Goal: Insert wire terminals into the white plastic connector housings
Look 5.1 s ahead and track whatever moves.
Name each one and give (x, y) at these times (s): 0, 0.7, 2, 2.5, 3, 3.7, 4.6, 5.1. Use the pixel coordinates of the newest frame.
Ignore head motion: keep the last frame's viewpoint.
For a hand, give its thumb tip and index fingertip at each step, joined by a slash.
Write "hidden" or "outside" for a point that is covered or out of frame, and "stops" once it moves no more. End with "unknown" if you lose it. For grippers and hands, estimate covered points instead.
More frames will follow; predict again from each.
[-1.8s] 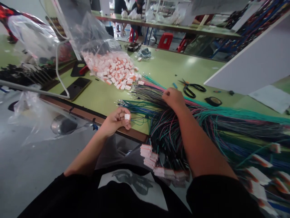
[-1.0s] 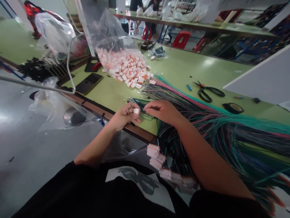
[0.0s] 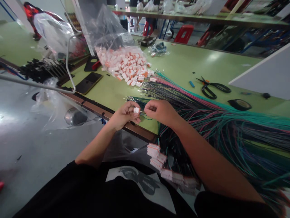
thin teal wire: hidden hidden (184, 91) (184, 92) (171, 98) (145, 110) (143, 111) (143, 112)
right hand: (146, 111)/(146, 113) (142, 112)/(142, 115) (186, 94)/(183, 95) (190, 91)/(188, 91) unknown

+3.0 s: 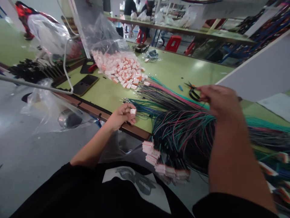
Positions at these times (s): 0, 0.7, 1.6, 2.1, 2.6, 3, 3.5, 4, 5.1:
thin teal wire: (163, 100) (141, 111) (139, 111) (139, 112) (140, 114) hidden hidden hidden hidden
thin pink wire: hidden hidden hidden hidden hidden (162, 88) (157, 97) (141, 110) (141, 112)

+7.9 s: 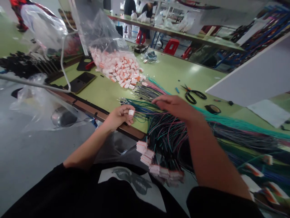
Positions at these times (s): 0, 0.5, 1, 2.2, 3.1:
thin pink wire: (152, 102) (145, 108) (140, 111) (140, 111) (143, 112)
left hand: (135, 116)/(134, 111) (134, 115)/(134, 110) (138, 114)/(136, 109) (139, 117)/(138, 112) (138, 119)/(141, 114)
right hand: (157, 102)/(152, 103) (146, 108)/(144, 111) (144, 110)/(142, 114) (143, 112)/(140, 115) (145, 110)/(143, 112)

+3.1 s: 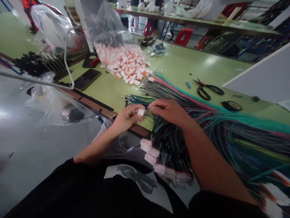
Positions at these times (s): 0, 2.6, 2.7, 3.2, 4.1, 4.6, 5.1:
white connector housing with wires: (141, 112) (180, 81) (179, 80) (185, 88) (177, 80) (183, 81) (186, 83)
black tape roll: (232, 106) (228, 87) (213, 84) (208, 73) (191, 90) (181, 95) (182, 98)
left hand: (142, 116)/(145, 111) (173, 93)/(171, 101) (172, 93)/(170, 101) (175, 101)/(172, 104) (168, 94)/(168, 95) (166, 96)/(168, 96) (169, 97)/(171, 97)
right hand: (150, 107)/(148, 109) (221, 89)/(220, 94) (209, 87)/(207, 92) (186, 86)/(191, 80) (182, 97)/(179, 96) (178, 95)/(174, 103) (175, 94)/(172, 100)

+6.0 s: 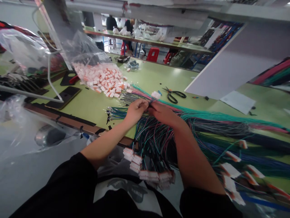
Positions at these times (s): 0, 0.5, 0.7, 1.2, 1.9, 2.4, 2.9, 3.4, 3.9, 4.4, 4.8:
white connector housing with wires: (156, 95) (151, 95) (151, 96) (155, 96) (153, 91) (149, 91) (134, 88) (140, 90) (153, 149) (147, 155) (148, 151)
black tape roll: (150, 109) (146, 97) (147, 93) (139, 95) (149, 104) (149, 105) (142, 105) (180, 95) (183, 95) (181, 105) (181, 105)
left hand: (146, 103)/(146, 107) (146, 101)/(142, 105) (149, 100)/(141, 105) (151, 102)/(145, 104) (145, 102)/(146, 104) (145, 99)/(145, 101) (137, 93)/(140, 99) (135, 96)/(136, 96) (144, 143)/(146, 143) (138, 154)/(144, 148) (135, 143)/(142, 144)
right hand: (148, 109)/(145, 110) (147, 102)/(144, 104) (147, 102)/(142, 101) (147, 100)/(143, 97) (145, 105)/(144, 97) (144, 104)/(143, 104) (139, 109)/(138, 113) (181, 92)/(174, 94) (181, 96)/(184, 92) (163, 97)/(161, 96) (129, 118)/(129, 119)

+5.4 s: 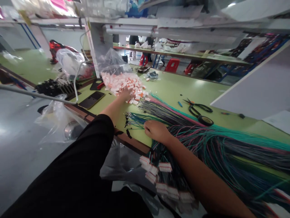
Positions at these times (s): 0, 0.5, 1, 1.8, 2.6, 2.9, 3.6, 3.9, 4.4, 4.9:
white and orange connector housing: hidden hidden (118, 110) (126, 121) (133, 125) (134, 125) (129, 132) (129, 132) (133, 127) (133, 126)
handful of white connector housings: (128, 94) (125, 107) (122, 105) stops
thin green wire: hidden (143, 125) (148, 124) (136, 127) (140, 128) (139, 129) (140, 137) (140, 137) (142, 130) (139, 129)
thin blue wire: hidden hidden hidden hidden hidden hidden hidden (152, 124) (157, 114) (139, 125)
left hand: (135, 95)/(133, 89) (124, 102)/(125, 98) (119, 112)/(118, 109) (129, 123)/(129, 119) (134, 122)/(135, 122) (136, 123)/(136, 124) (131, 128)/(132, 129) (131, 129)/(132, 129) (134, 125)/(135, 125) (134, 124)/(135, 124)
right hand: (146, 128)/(145, 130) (146, 127)/(145, 130) (150, 122)/(151, 124) (139, 128)/(136, 129) (144, 127)/(142, 131) (142, 127)/(143, 133) (154, 123)/(153, 125) (155, 123)/(153, 125) (155, 115)/(152, 117) (142, 123)/(141, 128)

